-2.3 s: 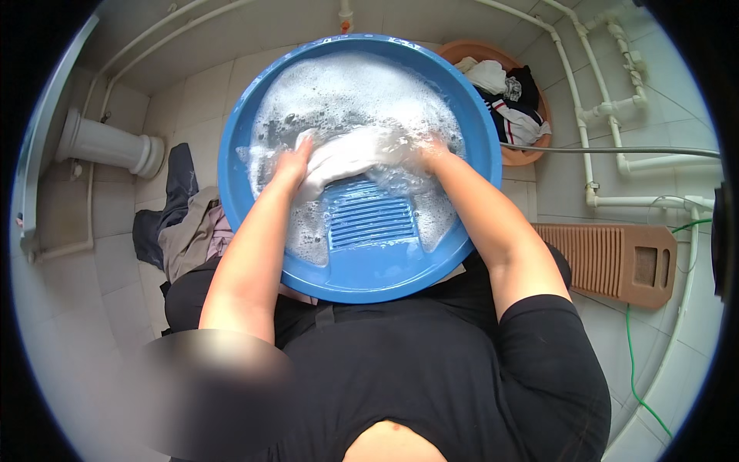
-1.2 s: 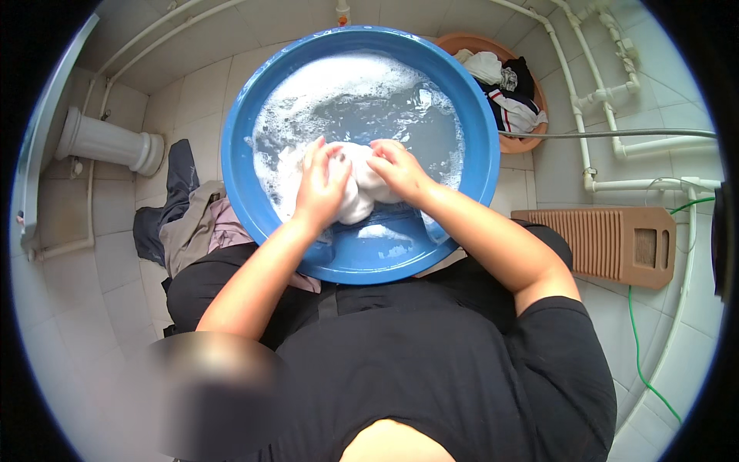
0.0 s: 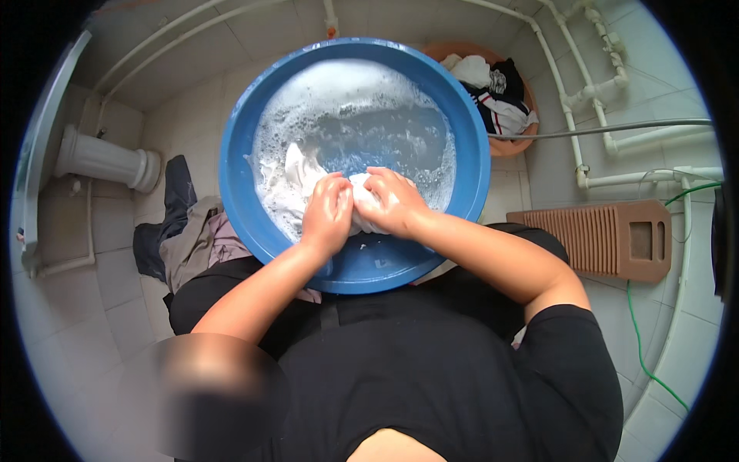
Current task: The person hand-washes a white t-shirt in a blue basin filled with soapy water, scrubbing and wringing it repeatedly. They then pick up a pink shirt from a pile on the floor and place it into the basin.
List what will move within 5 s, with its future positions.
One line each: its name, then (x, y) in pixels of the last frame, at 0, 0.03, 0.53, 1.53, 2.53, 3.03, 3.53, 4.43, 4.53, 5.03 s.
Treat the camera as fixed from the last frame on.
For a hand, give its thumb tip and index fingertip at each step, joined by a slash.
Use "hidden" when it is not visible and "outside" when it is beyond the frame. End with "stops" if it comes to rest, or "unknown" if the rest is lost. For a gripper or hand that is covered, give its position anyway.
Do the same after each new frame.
white t-shirt: (337, 188) (339, 191) (346, 190) (352, 197) (343, 146) (351, 155) (347, 173) (354, 191) (355, 183) (355, 192)
left hand: (348, 192)/(346, 186) (351, 203)/(348, 194) (339, 173)/(338, 169) (351, 200)/(342, 183) (326, 176)/(310, 157) (351, 191)/(346, 178) (338, 233)/(338, 212) (357, 168)/(349, 168) (352, 158)/(343, 153) (349, 160)/(341, 154)
right hand: (359, 202)/(367, 185) (362, 214)/(370, 192) (352, 182)/(361, 176) (373, 207)/(374, 180) (374, 148)/(383, 132) (383, 121)/(393, 125) (381, 146)/(360, 142) (362, 159)/(375, 166) (361, 149)/(377, 146) (353, 162)/(366, 153)

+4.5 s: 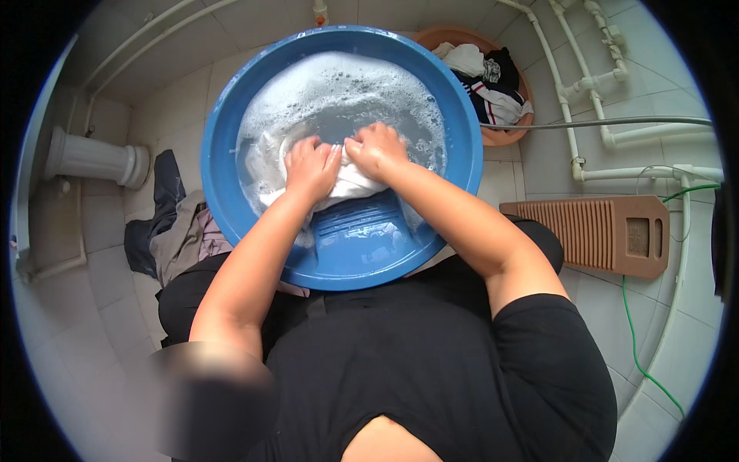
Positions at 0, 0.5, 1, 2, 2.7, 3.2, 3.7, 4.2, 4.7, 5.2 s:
white t-shirt: (342, 176) (342, 185) (342, 188) (341, 206) (343, 197) (339, 151) (337, 137) (332, 143) (352, 147) (361, 191)
left hand: (338, 150)/(330, 145) (336, 153)/(327, 146) (336, 164)/(331, 165) (345, 219)/(340, 204) (345, 181)/(344, 184) (313, 198)/(299, 171) (329, 156)/(311, 152) (309, 175)/(299, 152) (312, 174)/(309, 152) (314, 193)/(320, 164)
right hand: (348, 140)/(365, 137) (339, 155)/(353, 145) (345, 164)/(352, 161) (359, 242)/(362, 210) (352, 183)/(353, 179) (428, 101)/(414, 108) (363, 141)/(366, 109) (383, 123)/(381, 112) (396, 189)/(410, 179) (345, 137)/(351, 114)

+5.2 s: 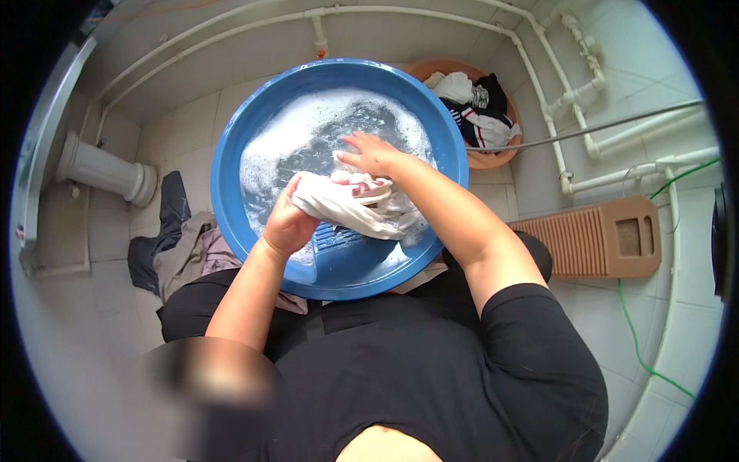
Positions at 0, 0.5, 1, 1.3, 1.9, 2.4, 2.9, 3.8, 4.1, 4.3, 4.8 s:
white t-shirt: (356, 203) (358, 210) (369, 208) (356, 209) (350, 210) (347, 213) (351, 214) (359, 220) (351, 204) (344, 200) (341, 190)
left hand: (313, 204)/(320, 179) (318, 171)/(309, 167) (339, 200)/(340, 196) (332, 185)/(327, 187) (330, 192)/(328, 190) (323, 184)/(316, 183) (326, 182)/(320, 188) (332, 189)/(335, 200) (327, 170)/(328, 186) (307, 179)/(292, 178) (302, 200)/(292, 182)
right hand: (343, 161)/(348, 140) (348, 175)/(355, 185) (345, 217)/(346, 209) (341, 194)/(354, 192) (340, 188)/(351, 187) (334, 173)/(347, 170) (336, 183)/(346, 183) (335, 205)/(342, 201) (350, 166)/(347, 180) (384, 154)/(381, 156) (384, 170)/(391, 163)

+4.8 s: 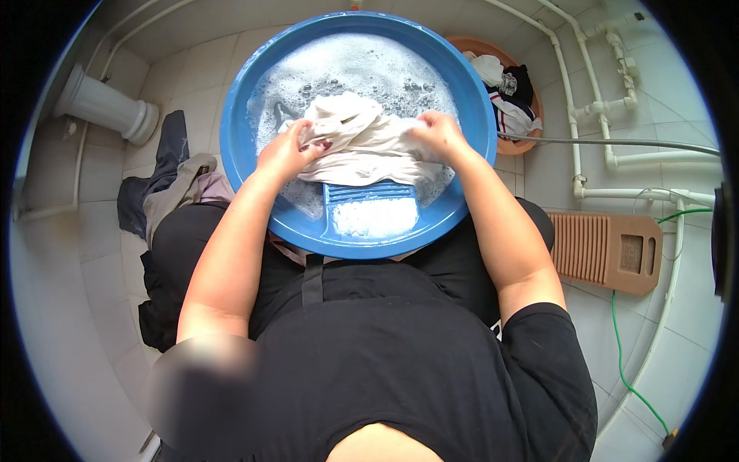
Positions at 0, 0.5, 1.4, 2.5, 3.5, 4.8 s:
white t-shirt: (360, 144) (365, 133) (367, 146) (366, 150) (328, 142) (350, 146)
left hand: (318, 147)/(308, 127) (353, 159)/(350, 153) (355, 104)/(343, 89) (369, 94)/(376, 95) (338, 127)/(356, 134) (321, 109)/(346, 108)
right hand: (409, 132)/(416, 126) (408, 131)/(430, 129) (429, 123)/(437, 113) (395, 125)/(401, 123) (341, 144)/(350, 150) (366, 128)/(366, 107)

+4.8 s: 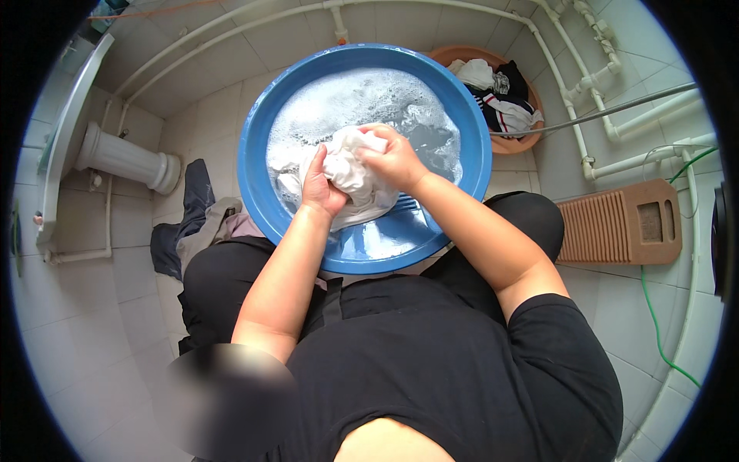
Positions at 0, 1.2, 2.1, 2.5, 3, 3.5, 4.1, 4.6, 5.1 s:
white t-shirt: (352, 173) (366, 175) (328, 174) (327, 177) (366, 172) (336, 168) (368, 167) (365, 161) (360, 150)
left hand: (321, 145)/(344, 140) (349, 149)/(348, 147) (342, 148)/(353, 161) (338, 156)/(355, 154) (340, 154)/(325, 151) (325, 153)/(344, 154) (343, 143)/(355, 142) (362, 159)/(347, 154) (359, 185)/(355, 179)
right hand: (360, 154)/(359, 136) (402, 159)/(414, 150) (331, 205)/(344, 203) (343, 170)/(352, 172) (391, 148)/(406, 141) (329, 209)/(327, 191) (394, 113)/(401, 124) (409, 144)/(417, 139) (434, 120)/(432, 110)

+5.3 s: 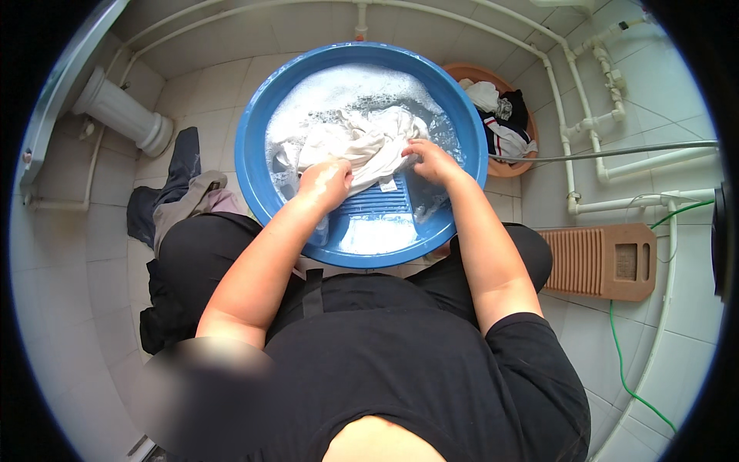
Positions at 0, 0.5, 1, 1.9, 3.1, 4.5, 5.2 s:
white t-shirt: (360, 147) (365, 149) (367, 156) (352, 159) (372, 161) (377, 160) (371, 157)
left hand: (349, 178)/(345, 176) (337, 179)/(331, 173) (343, 184)/(351, 171) (351, 117)/(374, 125) (355, 127)/(373, 128) (355, 129)/(376, 132) (353, 143)/(374, 146)
right hand: (418, 160)/(407, 155) (423, 118)/(422, 118) (419, 167)/(415, 155) (369, 162)/(371, 141) (403, 145)/(415, 144) (399, 141)/(411, 139) (353, 172)/(358, 172)

